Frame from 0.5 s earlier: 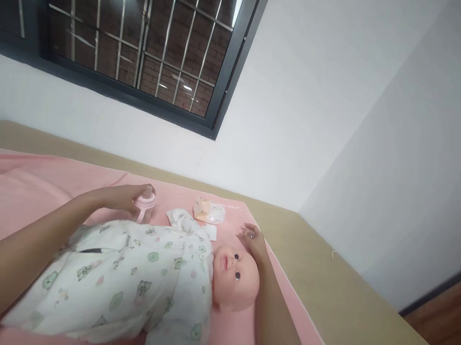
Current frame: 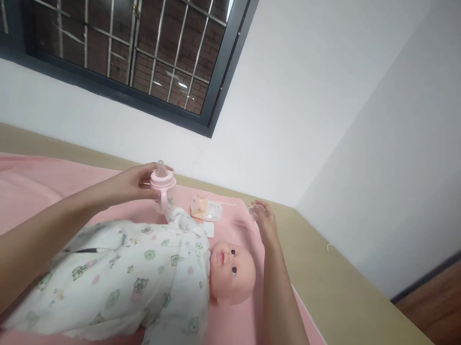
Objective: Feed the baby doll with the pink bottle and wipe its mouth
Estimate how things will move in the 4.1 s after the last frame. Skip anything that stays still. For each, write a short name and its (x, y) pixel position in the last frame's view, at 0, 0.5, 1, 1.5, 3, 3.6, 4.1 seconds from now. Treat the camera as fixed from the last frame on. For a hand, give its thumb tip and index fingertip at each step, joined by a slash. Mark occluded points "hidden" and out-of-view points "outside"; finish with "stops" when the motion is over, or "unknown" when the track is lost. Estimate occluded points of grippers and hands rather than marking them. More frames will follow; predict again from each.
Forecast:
pink baby bottle: (164, 189) (183, 217) (181, 221) (181, 219) (179, 223) (179, 227) (183, 227)
clear bottle cap: (256, 211) (227, 201) (209, 209) (206, 207) (204, 196) (203, 202) (206, 197)
left hand: (167, 193)/(171, 177) (188, 231)/(199, 195) (183, 232)/(201, 194) (184, 229)/(200, 187) (178, 226)/(191, 184) (176, 233)/(191, 188) (185, 232)/(198, 183)
right hand: (255, 205)/(256, 202) (217, 200)/(221, 184) (192, 212)/(197, 193) (184, 217)/(199, 179) (199, 212)/(204, 182) (195, 223)/(198, 189) (199, 216)/(203, 180)

